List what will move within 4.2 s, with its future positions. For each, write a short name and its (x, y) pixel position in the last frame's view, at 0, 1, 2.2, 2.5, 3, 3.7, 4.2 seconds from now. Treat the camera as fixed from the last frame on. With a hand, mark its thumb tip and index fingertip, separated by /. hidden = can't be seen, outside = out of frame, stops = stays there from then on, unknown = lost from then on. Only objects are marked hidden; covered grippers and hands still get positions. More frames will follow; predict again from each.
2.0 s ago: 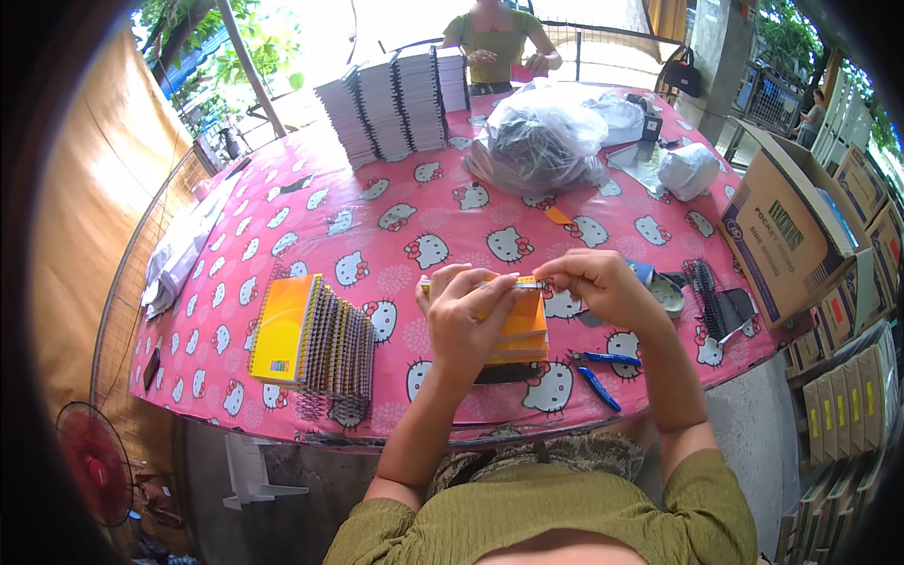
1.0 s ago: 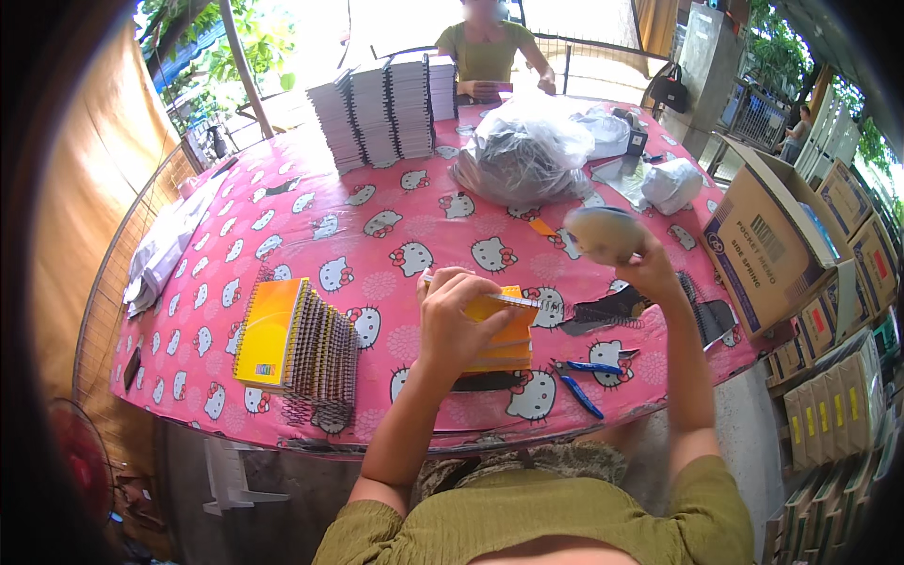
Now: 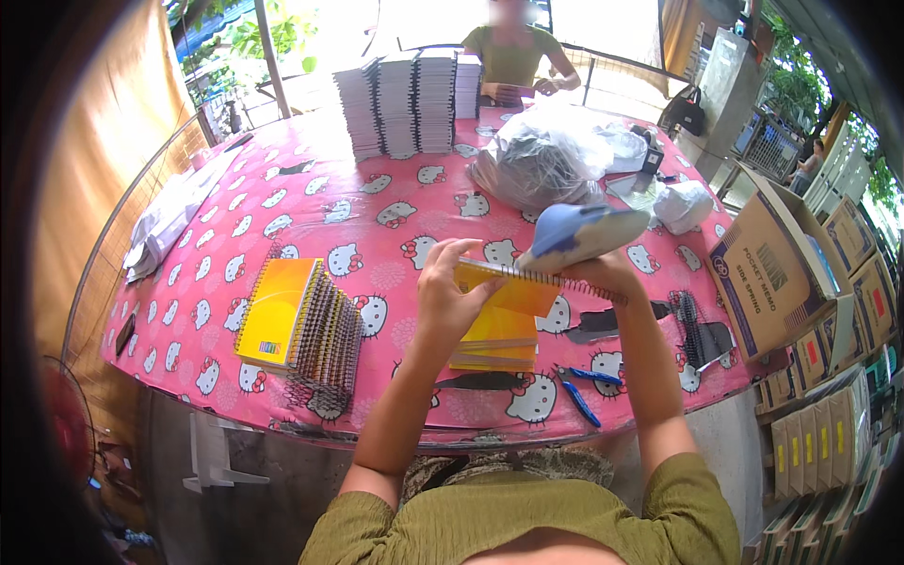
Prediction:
blue and gray slide sandal: (582, 236) (626, 300) stops
yellow spiral notebook: (508, 287) (484, 266) (249, 309) (276, 312) (274, 306) (269, 307) (278, 313)
left hand: (496, 280)/(478, 239) (500, 306)/(495, 294) (209, 226)/(220, 176) (308, 249)/(322, 239) (264, 256)/(261, 221) (321, 397)/(292, 395) (216, 363)/(239, 315)
right hand: (561, 269)/(548, 236) (601, 356)/(626, 328) (583, 390)/(587, 369) (690, 312)/(694, 310) (627, 277)/(636, 256) (309, 359)/(287, 359) (298, 248)/(311, 251)

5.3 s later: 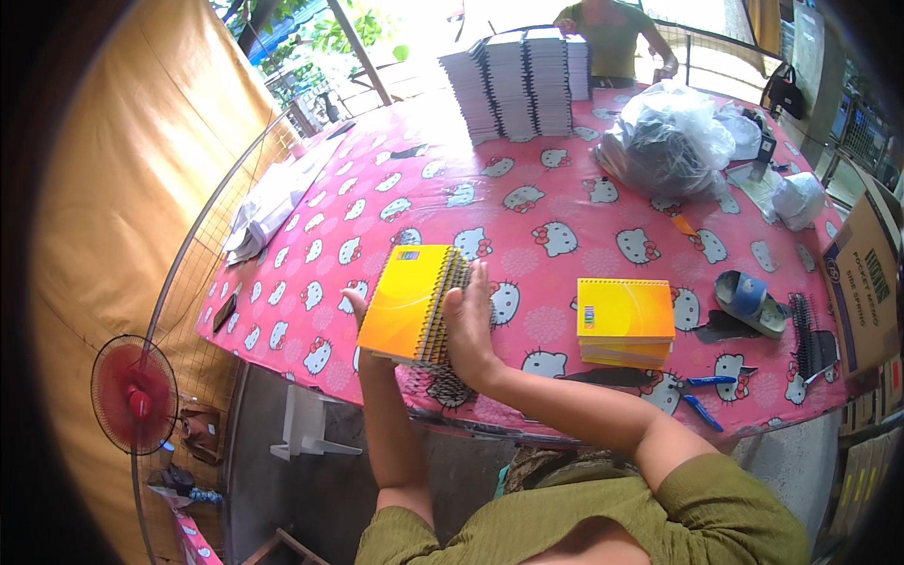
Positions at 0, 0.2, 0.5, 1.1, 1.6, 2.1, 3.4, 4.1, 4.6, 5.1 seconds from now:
blue and gray slide sandal: (750, 302) (750, 302) (750, 302) (750, 302) (750, 302) (750, 302) (750, 302) (759, 257) (701, 249) (649, 243)
yellow spiral notebook: (624, 308) (624, 308) (624, 308) (621, 311) (634, 291) (639, 301) (640, 303) (645, 301) (645, 297) (638, 297)
thin spiral binding coil: hidden hidden hidden (791, 311) (690, 293) (684, 291) (665, 286) (674, 296) (657, 284) (647, 281)
left hand: (337, 289)/(406, 269) (308, 309)/(356, 282) (397, 465)/(369, 409) (637, 281)/(632, 277) (640, 275)/(644, 270) (653, 287)/(655, 278) (653, 295)/(653, 276) (656, 302)/(645, 281) (639, 283)/(629, 247) (606, 282)/(596, 252)
right hand: (452, 289)/(481, 261) (505, 307)/(530, 242) (790, 307)/(814, 302) (785, 309)/(790, 292) (697, 308)/(695, 289) (687, 298)/(689, 288) (681, 285)/(684, 281) (718, 280)/(716, 255) (705, 271)/(695, 242) (681, 260)/(674, 234)

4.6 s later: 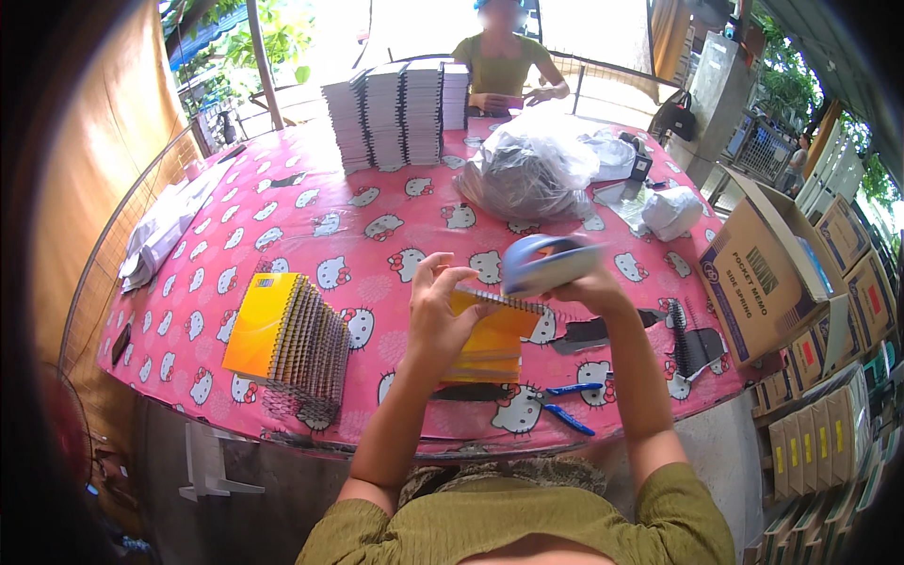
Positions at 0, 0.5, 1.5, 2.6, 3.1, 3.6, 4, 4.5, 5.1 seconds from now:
blue and gray slide sandal: (551, 264) (498, 263) (625, 310) stops
blue-handled pliers: (562, 403) (562, 403) (528, 394) (553, 397) stops
yellow spiral notebook: (494, 314) (490, 314) (483, 332) (257, 317) stops
thin spiral binding coil: (506, 301) (498, 298) (509, 336) (280, 320) stops
left hand: (484, 301)/(470, 267) (451, 302)/(442, 273) (500, 376)/(490, 367) (212, 336)/(207, 341) (485, 289)/(481, 266) (496, 308)/(493, 300) (503, 321)/(498, 313) (499, 332)/(500, 318) (494, 325)/(491, 321)
right hand: (555, 284)/(545, 258) (534, 276)/(526, 253) (525, 412)/(538, 378) (689, 313)/(706, 311) (671, 316)/(682, 316) (683, 302)/(684, 299) (541, 314)/(541, 308) (531, 329)/(525, 317) (525, 324)/(533, 314)

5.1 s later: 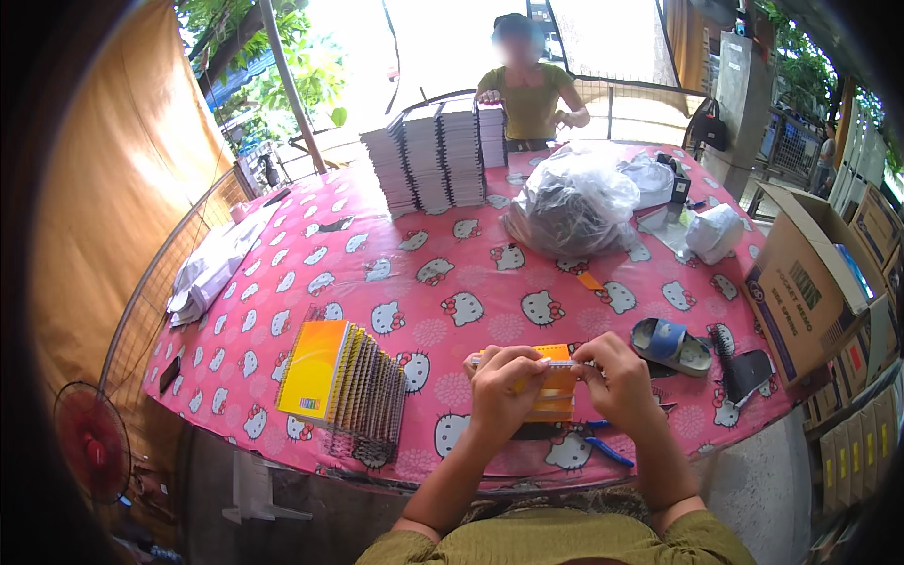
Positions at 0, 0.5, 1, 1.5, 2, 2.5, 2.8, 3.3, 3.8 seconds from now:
blue and gray slide sandal: (671, 347) (671, 347) (666, 342) (597, 332) (567, 307) (578, 306) (662, 351) stops
blue-handled pliers: (600, 438) (600, 438) (600, 438) (600, 438) (600, 438) (600, 438) (600, 438) (585, 433) (578, 442)
yellow spiral notebook: (537, 381) (541, 391) (546, 381) (544, 376) (543, 366) (543, 368) (524, 355) (536, 372) (533, 382)
thin spiral binding coil: (572, 364) (564, 376) (571, 362) (562, 363) (547, 351) (546, 352) (538, 343) (556, 373) (560, 389)
left hand: (545, 370)/(542, 367) (538, 379)/(537, 372) (548, 369)/(539, 347) (552, 373)/(536, 340) (522, 358)/(500, 330) (507, 367)/(500, 345) (520, 369)/(504, 360) (547, 408)/(533, 405) (551, 419)/(540, 414)
right hand: (575, 368)/(582, 358) (573, 375)/(579, 359) (680, 369)/(691, 338) (612, 357)/(604, 326) (590, 340)/(577, 309) (613, 326)/(610, 301) (662, 390)/(682, 359) (584, 451)/(593, 416) (594, 448)/(584, 439)

